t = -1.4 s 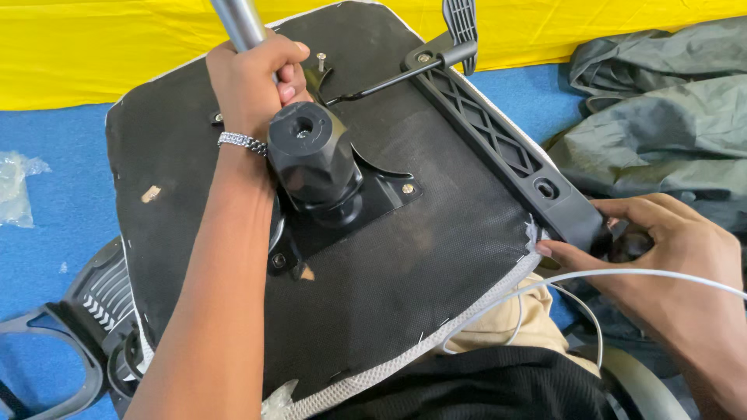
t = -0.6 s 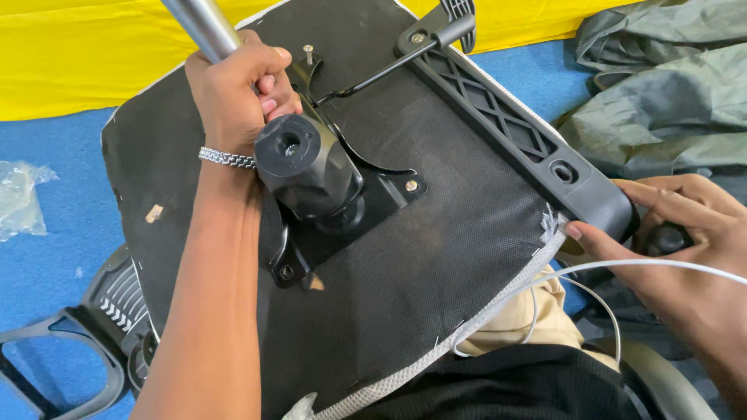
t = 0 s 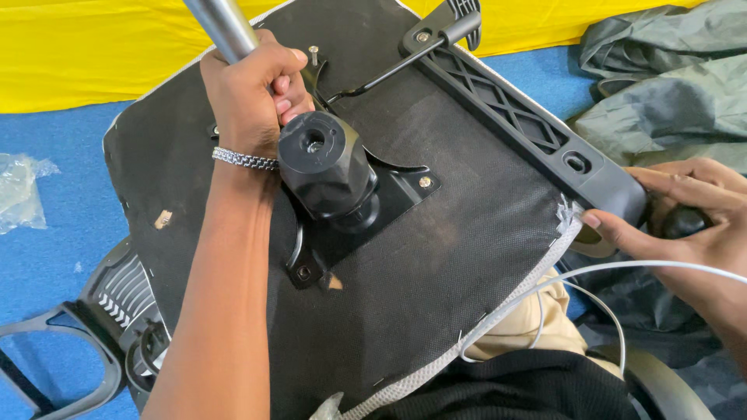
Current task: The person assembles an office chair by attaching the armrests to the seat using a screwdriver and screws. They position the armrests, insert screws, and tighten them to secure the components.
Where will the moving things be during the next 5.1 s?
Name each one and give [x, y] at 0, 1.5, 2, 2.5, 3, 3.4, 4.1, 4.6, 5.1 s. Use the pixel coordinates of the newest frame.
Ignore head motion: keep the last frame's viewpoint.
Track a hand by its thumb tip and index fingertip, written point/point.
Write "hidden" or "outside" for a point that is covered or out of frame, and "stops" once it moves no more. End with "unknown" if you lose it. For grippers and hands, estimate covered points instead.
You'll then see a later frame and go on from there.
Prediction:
black chair seat with gas cylinder: [338, 208] [329, 216] [327, 213] [317, 213] [314, 212] [317, 206] [325, 205] [321, 204] [313, 205]
black plastic armrest: [546, 140] [529, 156] [496, 164] stops
silver screw: hidden hidden [680, 194] [578, 185] [562, 184] [556, 181] [563, 186] [550, 185] [541, 182]
black-handled screwdriver: [684, 223] [666, 244] [708, 290] [651, 279] [688, 263] [696, 273] [686, 268] [632, 186] [620, 180]
left hand: [293, 53]/[267, 84] [289, 57]/[266, 89] [288, 54]/[276, 83] [293, 56]/[273, 85] [291, 52]/[272, 81] [297, 47]/[283, 76] [308, 48]/[289, 79] [306, 47]/[289, 77] [299, 46]/[284, 75]
right hand: [596, 227]/[625, 181] [572, 247]/[582, 218] [683, 200]/[669, 177] [596, 180]/[583, 174] [598, 178]/[578, 180] [573, 177]/[588, 174] [591, 180]/[591, 183] [564, 193]/[575, 183] [553, 182]/[582, 182]

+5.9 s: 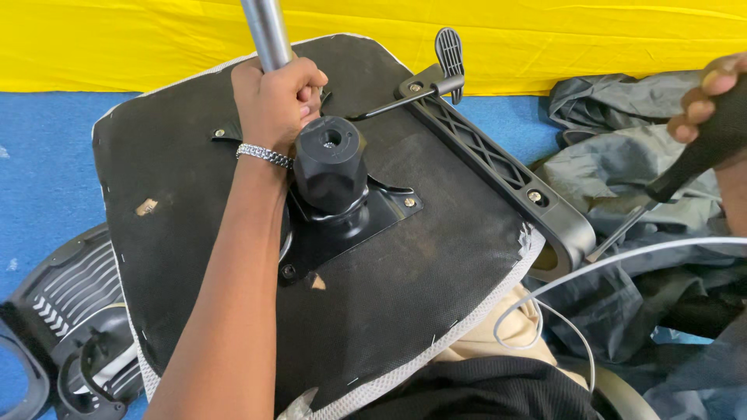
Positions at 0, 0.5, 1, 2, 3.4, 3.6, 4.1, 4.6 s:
black-handled screwdriver: [683, 169] [696, 160] [683, 103] [647, 107] [643, 116] [632, 113] [613, 85] [629, 90]
left hand: [322, 80]/[317, 95] [315, 81]/[301, 101] [312, 79]/[299, 96] [315, 80]/[300, 95] [316, 81]/[302, 98] stops
right hand: [723, 98]/[712, 100] outside outside [707, 49]/outside [721, 62]/[724, 22] [708, 49]/[703, 29] [628, 27]/outside [642, 30]/outside

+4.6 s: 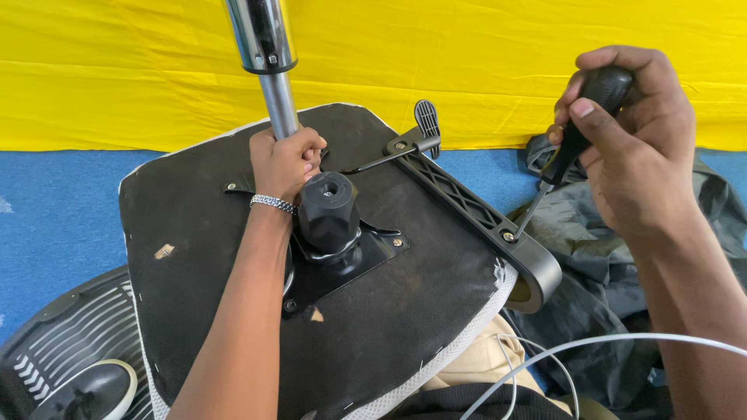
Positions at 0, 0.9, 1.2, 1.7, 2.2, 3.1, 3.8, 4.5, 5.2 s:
black-handled screwdriver: [572, 145] [582, 150] [583, 154] [584, 159] [579, 159] [581, 154] [576, 151] [586, 152] [580, 174]
right hand: [574, 101]/[588, 61] [600, 111]/[614, 78] [602, 114]/[619, 82] [603, 122]/[618, 88] [586, 136]/[616, 86] [587, 112]/[597, 67] [612, 123]/[615, 57] [618, 106]/[615, 59] [565, 105]/[627, 93]

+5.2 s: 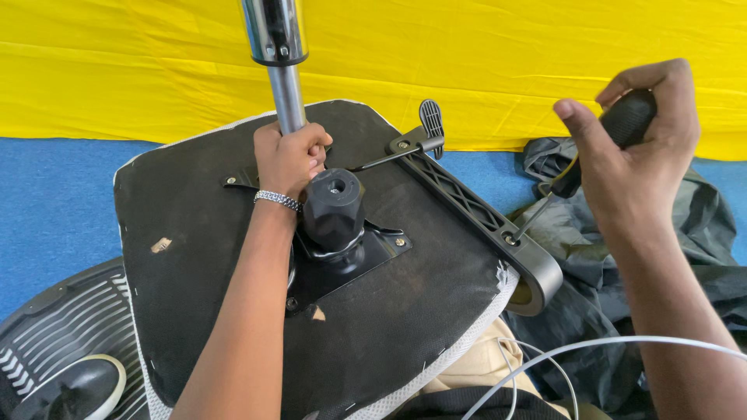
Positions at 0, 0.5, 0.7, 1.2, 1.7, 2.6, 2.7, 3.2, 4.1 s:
black-handled screwdriver: [574, 175] [556, 154] [567, 176] [561, 161] [558, 156] [574, 168] [579, 175] [571, 167] [575, 176]
right hand: [560, 107]/[620, 96] [549, 126]/[584, 73] [552, 116]/[629, 89] [562, 117]/[605, 79] [586, 110]/[574, 87] [570, 128]/[627, 84] [569, 108]/[640, 77] [568, 128]/[626, 79] [613, 97]/[620, 102]

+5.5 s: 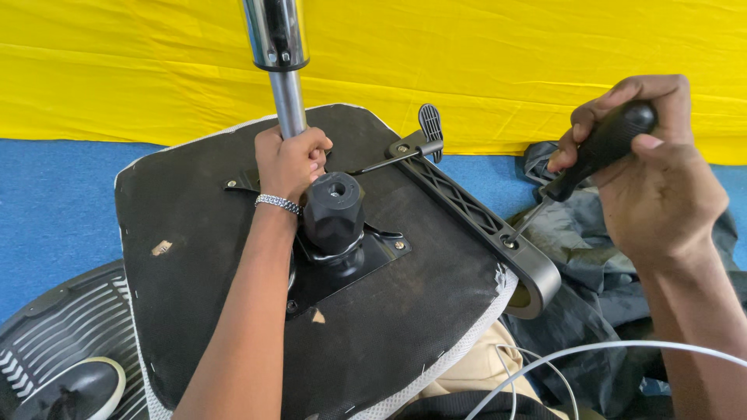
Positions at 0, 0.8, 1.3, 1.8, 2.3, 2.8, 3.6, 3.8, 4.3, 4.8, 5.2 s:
black-handled screwdriver: [581, 167] [586, 161] [566, 161] [584, 171] [569, 165] [566, 162] [547, 181] [578, 172] [586, 165] stops
right hand: [639, 130]/[607, 111] [611, 139]/[634, 82] [558, 133]/[569, 107] [567, 127]/[590, 120] [562, 110]/[579, 147] [578, 106]/[562, 133] [516, 139]/[533, 177] [570, 137]/[574, 163] [590, 123]/[603, 161] [594, 126]/[604, 160] [587, 133]/[608, 162]

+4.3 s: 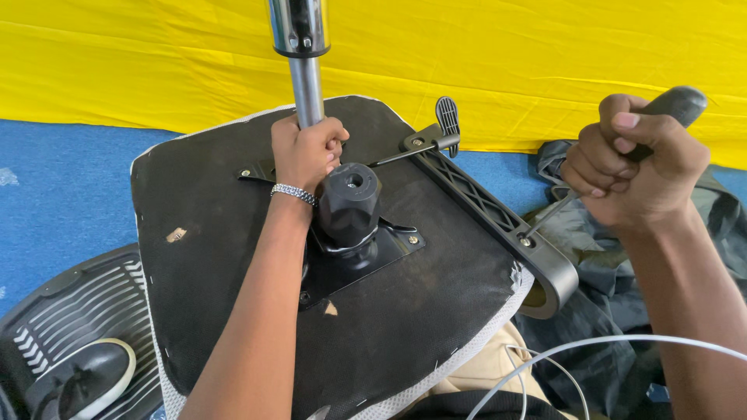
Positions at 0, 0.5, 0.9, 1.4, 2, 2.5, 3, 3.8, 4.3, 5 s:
black-handled screwdriver: [619, 161] [624, 161] [618, 161] [624, 158] [601, 161] [609, 175] [576, 169] [585, 175] [667, 149] [562, 231]
right hand: [627, 116]/[638, 158] [631, 119]/[639, 157] [622, 127]/[643, 160] [632, 123]/[652, 151] [596, 119]/[615, 151] [625, 91]/[615, 131] [568, 144]/[578, 146] [578, 107]/[581, 151] [695, 79]/[671, 104] [547, 227]/[537, 234]

